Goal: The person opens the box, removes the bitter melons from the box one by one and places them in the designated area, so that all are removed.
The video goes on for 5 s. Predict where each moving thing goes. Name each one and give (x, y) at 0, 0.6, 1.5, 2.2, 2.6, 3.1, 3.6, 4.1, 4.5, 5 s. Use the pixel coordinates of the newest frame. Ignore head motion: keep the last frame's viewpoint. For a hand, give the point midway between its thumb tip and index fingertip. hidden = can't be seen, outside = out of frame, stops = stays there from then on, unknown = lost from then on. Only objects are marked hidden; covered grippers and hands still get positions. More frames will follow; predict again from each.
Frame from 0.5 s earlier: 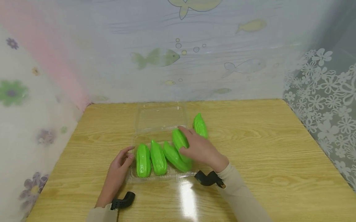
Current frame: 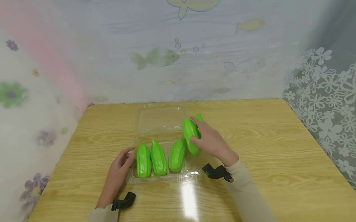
green bitter melon: (191, 136) (206, 127) (220, 127) stops
left hand: (132, 151) (132, 153) (129, 158) (129, 158) (130, 158) (128, 148) (128, 148) (128, 150) (129, 156) (129, 162)
right hand: (190, 127) (207, 119) (226, 118) (224, 120) (225, 120) (225, 114) (225, 110) (218, 114) (210, 121) (202, 133)

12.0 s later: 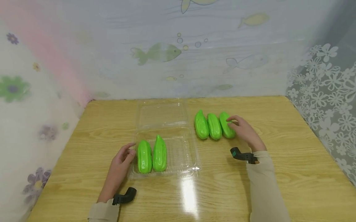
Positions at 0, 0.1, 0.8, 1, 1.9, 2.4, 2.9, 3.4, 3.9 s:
right hand: (225, 121) (226, 121) (232, 119) (235, 115) (203, 121) (184, 130) (171, 140) (165, 150) (161, 158)

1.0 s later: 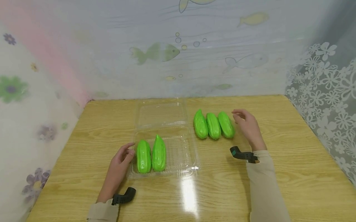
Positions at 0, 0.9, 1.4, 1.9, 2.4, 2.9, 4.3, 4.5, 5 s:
green bitter melon: (159, 154) (159, 154) (159, 154) (159, 154) (159, 154) (159, 152) (160, 140) (160, 139) (163, 138)
left hand: (132, 147) (133, 143) (133, 141) (133, 142) (133, 145) (132, 145) (133, 133) stops
right hand: (231, 113) (199, 117) (181, 125) (168, 135) (163, 144) (158, 151) (164, 145) (164, 144) (167, 138)

